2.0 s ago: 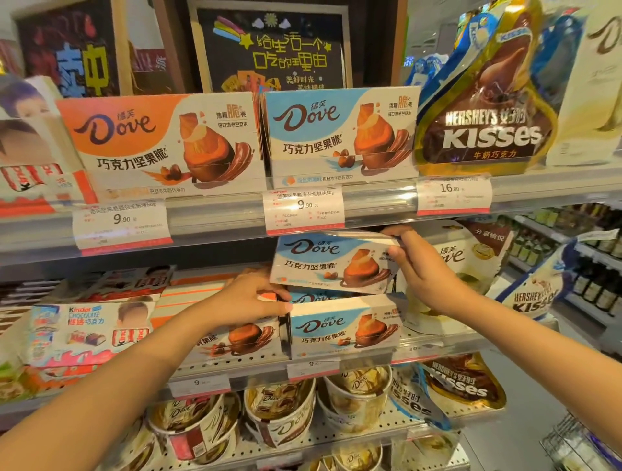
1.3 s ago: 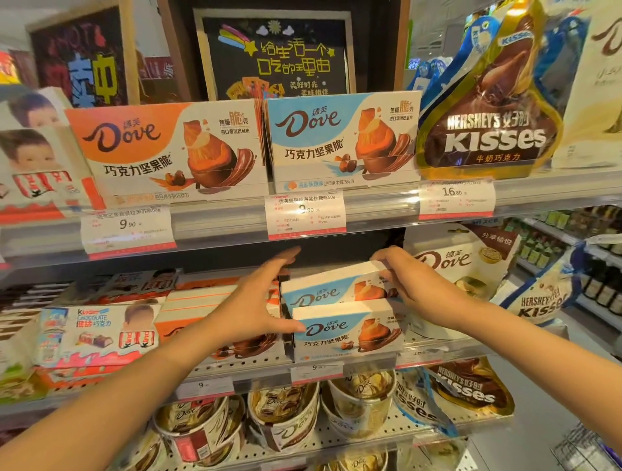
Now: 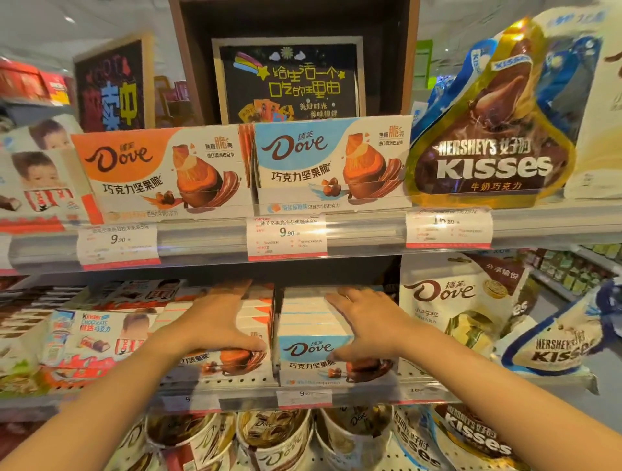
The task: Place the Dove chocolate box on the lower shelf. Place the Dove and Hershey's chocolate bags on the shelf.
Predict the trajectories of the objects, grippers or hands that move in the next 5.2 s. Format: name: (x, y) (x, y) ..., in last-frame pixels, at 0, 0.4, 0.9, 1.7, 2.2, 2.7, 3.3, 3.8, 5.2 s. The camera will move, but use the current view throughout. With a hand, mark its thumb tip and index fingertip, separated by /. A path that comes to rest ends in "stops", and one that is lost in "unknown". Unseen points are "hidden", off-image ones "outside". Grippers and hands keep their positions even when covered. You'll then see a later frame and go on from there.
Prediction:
white Dove chocolate pouch: (457, 306) (457, 306) (457, 306) (457, 306) (457, 314) (490, 345) (514, 362) (601, 402) outside
blue Hershey's Kisses bag: (564, 340) (564, 340) (564, 340) (564, 340) (564, 340) (564, 340) (549, 333) (583, 350) (607, 237)
white Dove chocolate pouch: (598, 112) (598, 112) (598, 112) (598, 112) (598, 112) (598, 112) (598, 112) (598, 112) outside
left hand: (273, 345)/(270, 287) (270, 351)/(266, 296) (281, 358)/(275, 293) (392, 355)/(386, 307) (378, 351)/(380, 305) (471, 346)/(442, 311) (460, 317)/(463, 296) (516, 328)/(536, 320) outside/(576, 281)
right hand: (327, 355)/(322, 288) (326, 351)/(323, 290) (324, 349)/(323, 290) (509, 297)/(548, 262) (464, 305)/(457, 302) (479, 321)/(473, 320) (577, 323)/(579, 292) (574, 309)/(613, 336) outside

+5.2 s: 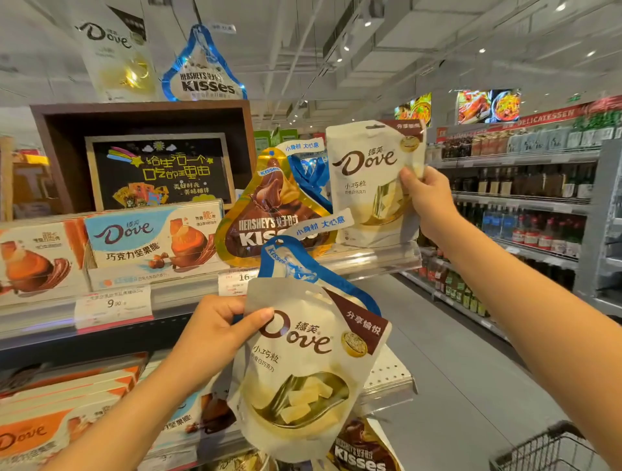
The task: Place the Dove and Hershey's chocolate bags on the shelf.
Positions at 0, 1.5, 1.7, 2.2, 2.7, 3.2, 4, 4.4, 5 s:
white Dove chocolate pouch: (303, 367) (297, 363) (295, 356) (268, 345) (271, 348) (264, 351) (248, 352) (228, 382) (232, 395)
blue Hershey's Kisses bag: (306, 282) (297, 265) (309, 251) (379, 176) (371, 202) (374, 210) stops
white Dove chocolate pouch: (377, 183) (252, 256) (249, 252) (274, 247) (276, 246) (271, 247) (259, 249) (227, 278) (231, 300)
gold Hershey's Kisses bag: (272, 214) (272, 214) (272, 214) (272, 214) (272, 214) (272, 214) (276, 189) (311, 238) (319, 346)
left hand: (283, 310)/(287, 313) (264, 308)/(278, 299) (256, 300)/(268, 293) (240, 286)/(246, 283) (236, 291)/(247, 285) (241, 292)/(240, 290) (216, 298)/(225, 297) (205, 325)/(213, 325) (199, 349)/(208, 353)
right hand: (403, 169)/(398, 174) (323, 271)/(316, 254) (340, 252)/(334, 241) (409, 161)/(401, 156) (390, 188)/(379, 195) (300, 193)/(309, 166) (292, 192)/(292, 182) (331, 242)/(325, 229) (324, 341)/(324, 332)

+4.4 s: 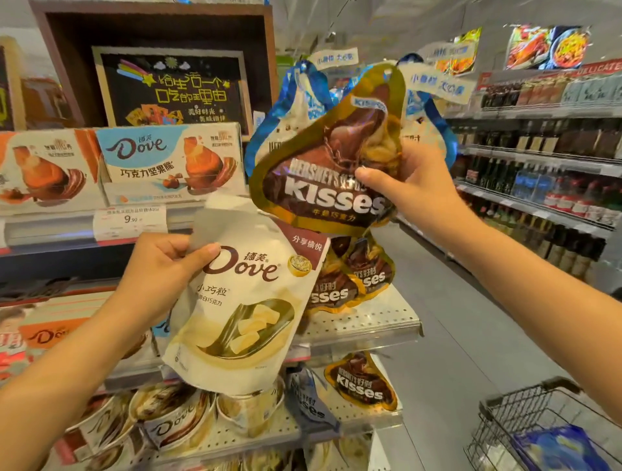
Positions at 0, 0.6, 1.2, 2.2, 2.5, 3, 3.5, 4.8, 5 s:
white Dove chocolate pouch: (243, 301) (242, 314) (266, 338) (274, 364) (271, 363) (268, 355) (270, 352) (332, 386) (375, 397)
white Dove chocolate pouch: (243, 204) (263, 234) (294, 264) (287, 294) (284, 295) (281, 291) (285, 289) (282, 347) (284, 342)
gold Hershey's Kisses bag: (335, 163) (334, 283) (331, 299) (325, 295) stops
gold Hershey's Kisses bag: (361, 382) (361, 382) (361, 382) (361, 382) (363, 387) (407, 317) (386, 289) (394, 293) (394, 293)
left hand: (221, 247)/(229, 247) (215, 271)/(223, 274) (238, 294)/(244, 298) (250, 329)/(256, 338) (250, 328)/(260, 337) (248, 324)/(252, 327) (250, 319)/(252, 323) (253, 329)/(256, 320) (249, 323)/(221, 283)
right hand: (357, 170)/(351, 155) (337, 278)/(338, 271) (327, 300)/(332, 277) (366, 367)/(366, 370) (371, 364)/(366, 369) (422, 280)/(422, 292) (400, 255)/(399, 266) (356, 373)/(355, 384) (392, 387)/(399, 401)

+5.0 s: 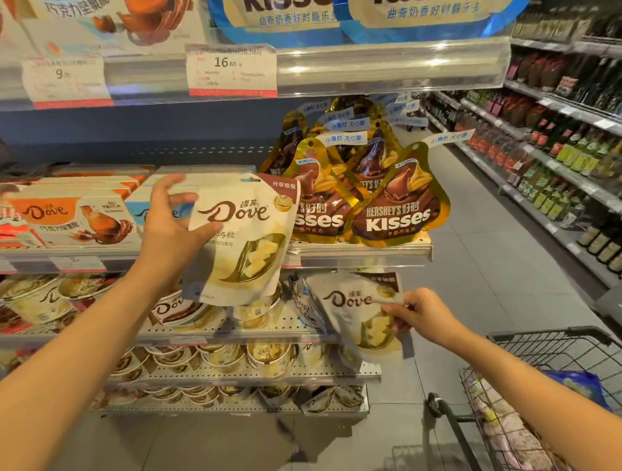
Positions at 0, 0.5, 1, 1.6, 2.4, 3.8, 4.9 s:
white Dove chocolate pouch: (362, 313) (362, 293) stops
white Dove chocolate pouch: (241, 239) (245, 223) (241, 233) (228, 242) (309, 289) (298, 297) (298, 297)
blue Hershey's Kisses bag: (307, 306) (307, 306) (307, 306) (314, 308) (392, 277) (353, 141) outside
left hand: (221, 219)/(189, 171) (223, 212)/(224, 198) (219, 223)/(219, 202) (206, 238)/(210, 221) (294, 288)/(295, 284) (224, 123)/(224, 45) (219, 107)/(214, 24)
right hand: (381, 307)/(388, 321) (377, 290)/(373, 299) (302, 316)/(316, 306) (324, 295)/(325, 304) (419, 255)/(413, 260) (386, 84)/(386, 116) outside

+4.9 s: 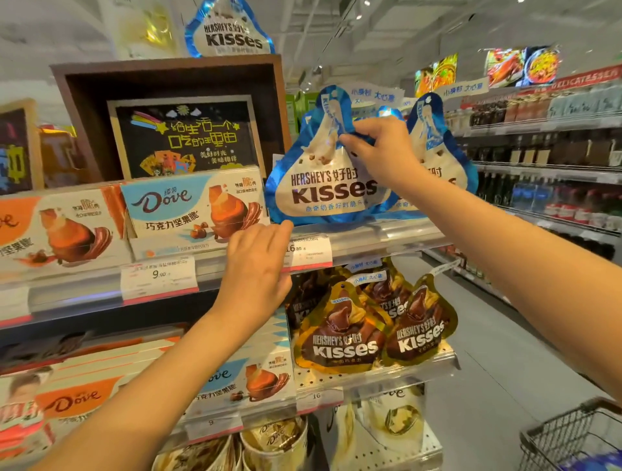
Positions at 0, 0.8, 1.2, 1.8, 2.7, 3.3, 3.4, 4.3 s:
blue Hershey's Kisses bag: (435, 160) (435, 160) (435, 160) (435, 160) (435, 160) (435, 160) (435, 160) (418, 166)
blue Hershey's Kisses bag: (328, 167) (319, 170) (320, 169) (319, 172) (319, 175) (322, 180) (323, 181) (318, 181)
left hand: (280, 275)/(286, 226) (276, 275)/(286, 225) (273, 275)/(286, 226) (271, 274)/(285, 227) (268, 276)/(283, 231) (312, 263)/(299, 220) (314, 226)/(297, 208) (323, 184)/(300, 182)
right hand: (341, 135)/(353, 154) (325, 194)/(339, 139) (320, 196)/(335, 142) (318, 200)/(335, 154) (315, 199)/(332, 159) (330, 182)/(342, 135) (342, 161)/(349, 132) (418, 147)/(419, 160)

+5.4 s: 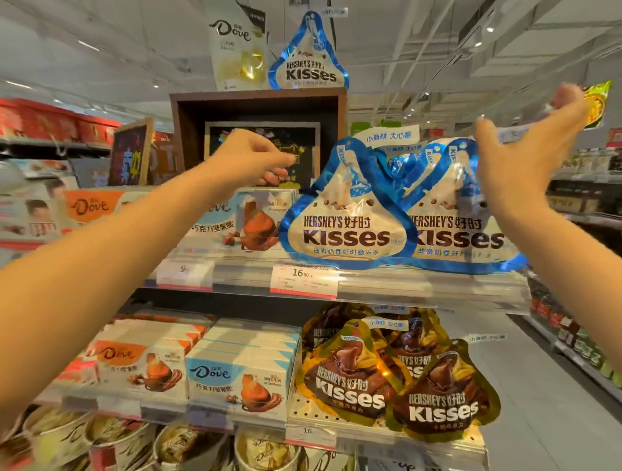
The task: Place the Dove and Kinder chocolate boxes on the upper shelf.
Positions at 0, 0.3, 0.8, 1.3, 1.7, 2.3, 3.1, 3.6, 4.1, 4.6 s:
left hand: (298, 157)/(291, 167) (235, 201)/(234, 178) (192, 217)/(207, 202) (172, 194)/(207, 205) (176, 206)/(204, 206) (168, 203)/(201, 203) (102, 195)/(144, 192) (108, 206)/(131, 208) (96, 204)/(123, 207) (89, 208)/(118, 205)
right hand: (486, 113)/(552, 87) (341, 151)/(338, 129) (241, 228)/(252, 204) (223, 219)/(249, 210) (206, 216)/(238, 223) (215, 205)/(236, 210) (152, 183)/(176, 179) (107, 200)/(161, 207) (118, 195)/(153, 204) (114, 198)/(157, 204)

